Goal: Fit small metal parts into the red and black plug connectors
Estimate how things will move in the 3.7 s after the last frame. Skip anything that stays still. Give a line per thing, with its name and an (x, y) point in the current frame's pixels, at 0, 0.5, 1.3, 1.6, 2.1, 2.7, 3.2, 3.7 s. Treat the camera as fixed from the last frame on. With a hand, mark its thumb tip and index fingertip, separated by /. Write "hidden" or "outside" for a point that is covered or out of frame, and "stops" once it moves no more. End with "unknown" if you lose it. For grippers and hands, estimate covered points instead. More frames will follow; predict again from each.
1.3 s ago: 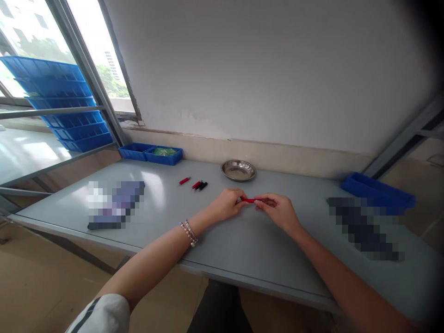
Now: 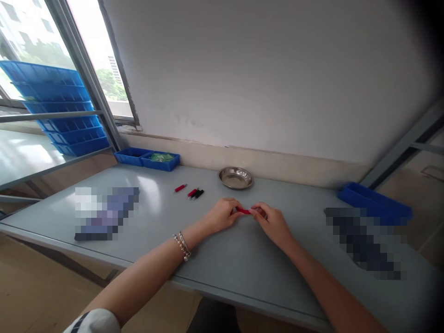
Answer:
right hand: (251, 210)/(251, 214) (249, 215)/(252, 214) (248, 216)/(254, 223) (252, 213)/(256, 225) (250, 216)/(253, 214) (251, 214)/(251, 212) (252, 212)/(254, 220) (252, 213)/(253, 219)

